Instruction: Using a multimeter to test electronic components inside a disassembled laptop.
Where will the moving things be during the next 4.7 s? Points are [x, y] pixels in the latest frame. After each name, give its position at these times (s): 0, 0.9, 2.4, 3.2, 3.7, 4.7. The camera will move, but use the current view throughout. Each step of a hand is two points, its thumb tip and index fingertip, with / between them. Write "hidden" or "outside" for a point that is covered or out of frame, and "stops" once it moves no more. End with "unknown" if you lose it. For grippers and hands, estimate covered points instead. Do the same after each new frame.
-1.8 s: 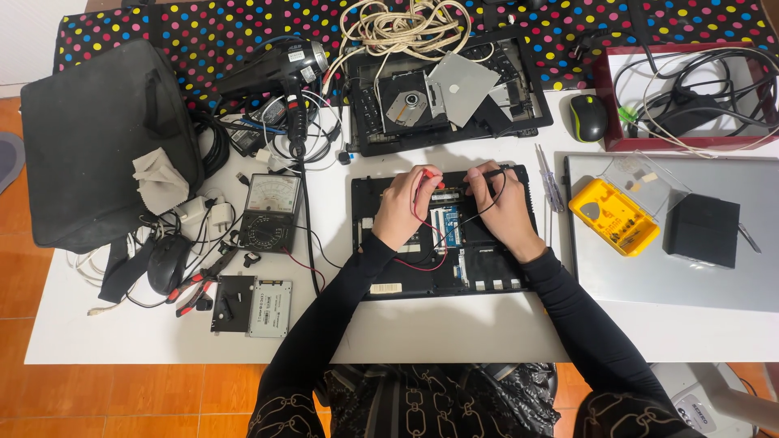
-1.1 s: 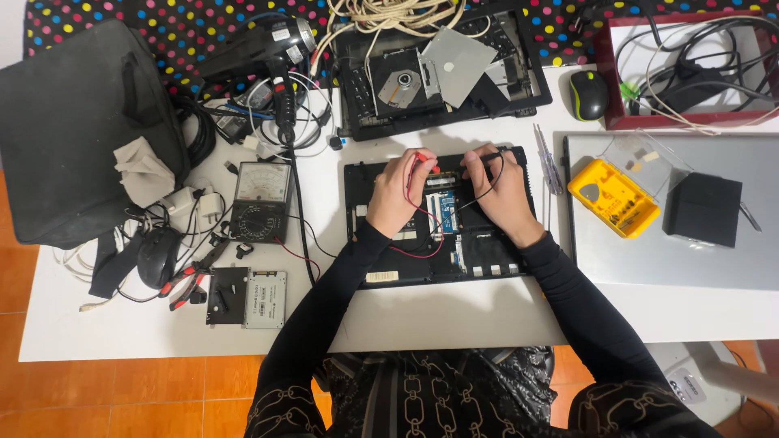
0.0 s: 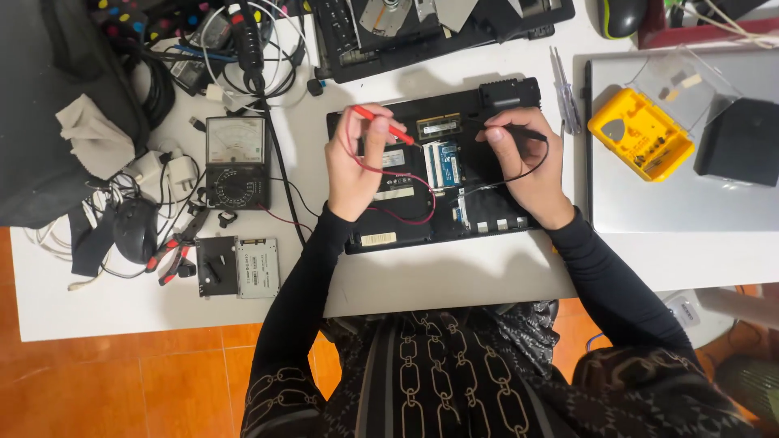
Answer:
red multimeter probe: [385, 125] [444, 110] [449, 121] [454, 113] stops
black multimeter probe: [516, 130] [502, 124] [471, 165] [474, 174] [479, 178] [484, 172]
left hand: [381, 119]/[384, 116] [451, 109]/[456, 97] [451, 125]/[451, 102] [454, 121]/[453, 102] [457, 118]/[455, 102] [460, 115]/[467, 99]
right hand: [490, 134]/[491, 124] [489, 127]/[481, 130] [456, 173]/[450, 167] [455, 178]/[454, 174] [458, 184]/[456, 180] [468, 182]/[460, 177]

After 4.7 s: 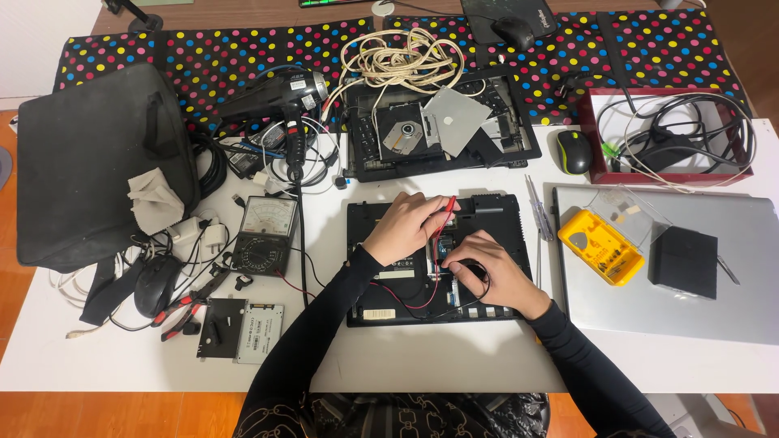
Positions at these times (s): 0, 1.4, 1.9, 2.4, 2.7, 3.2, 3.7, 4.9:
black multimeter probe: [467, 263] [467, 268] [467, 269] [467, 271] [482, 263] [478, 250] [467, 262] [464, 269]
right hand: [454, 270]/[449, 265] [453, 273]/[450, 269] [453, 274]/[450, 270] [453, 275]/[449, 271] [467, 261]/[462, 263] [469, 249]/[464, 251] [454, 264]/[453, 264] [452, 272]/[448, 270]

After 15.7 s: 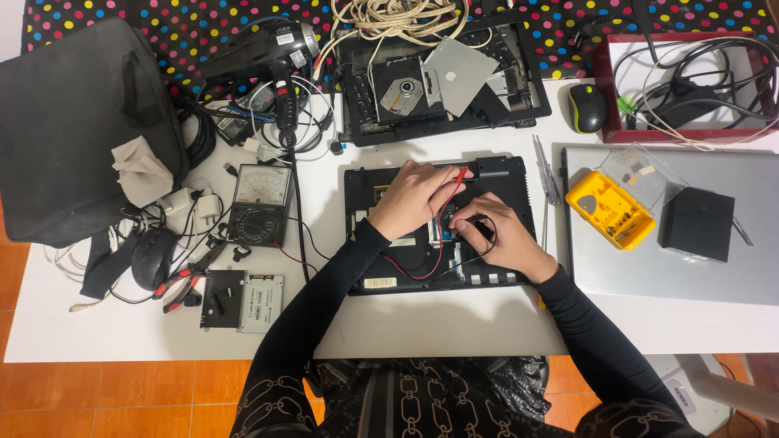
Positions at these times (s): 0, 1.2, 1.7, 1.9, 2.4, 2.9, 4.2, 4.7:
red multimeter probe: [458, 181] [450, 186] [456, 188] [453, 185] [453, 179] [451, 180] [425, 200] [426, 204]
black multimeter probe: [473, 219] [471, 221] [466, 222] [466, 222] [466, 222] [464, 220] [463, 202] [457, 204]
left hand: [459, 189]/[462, 174] [456, 189]/[461, 175] [458, 191]/[467, 163] [455, 189]/[463, 163] [453, 186]/[464, 161] [450, 185]/[460, 162] [426, 197]/[428, 186] [432, 203]/[436, 190]
right hand: [456, 227]/[456, 225] [455, 229]/[454, 227] [448, 225]/[448, 224] [449, 226]/[448, 226] [450, 227]/[449, 227] [448, 227]/[447, 226] [450, 206]/[445, 206] [446, 209]/[442, 216]

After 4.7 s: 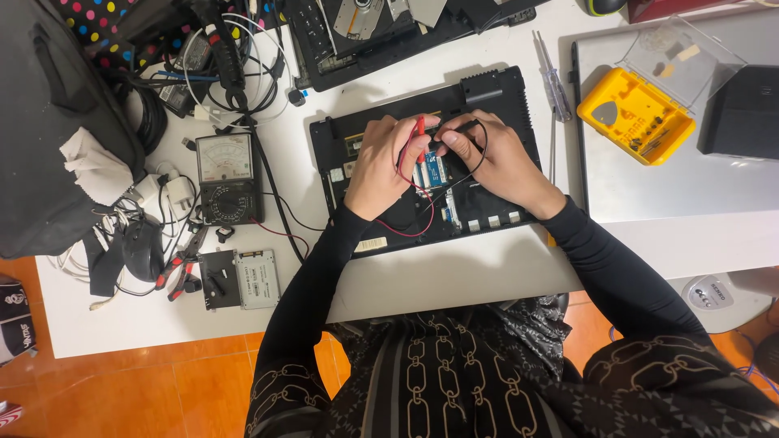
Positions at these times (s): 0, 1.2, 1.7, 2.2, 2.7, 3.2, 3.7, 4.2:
red multimeter probe: [421, 137] [432, 134] [425, 141] [446, 178] [452, 213] [452, 214] [400, 167] [381, 118]
black multimeter probe: [460, 130] [465, 127] [462, 133] [467, 127] [473, 127] [469, 134] [497, 115] [478, 115]
left hand: [427, 136]/[431, 118] [437, 143]/[438, 118] [434, 139]/[440, 120] [449, 179]/[455, 165] [439, 200]/[454, 195] [438, 205]/[454, 197] [414, 171]/[418, 162] [381, 119]/[385, 113]
right hand: [446, 139]/[445, 147] [445, 137]/[446, 134] [447, 140]/[447, 145] [450, 134]/[448, 134] [454, 137]/[449, 128] [451, 139]/[447, 134] [473, 116]/[469, 116] [460, 114]/[459, 113]

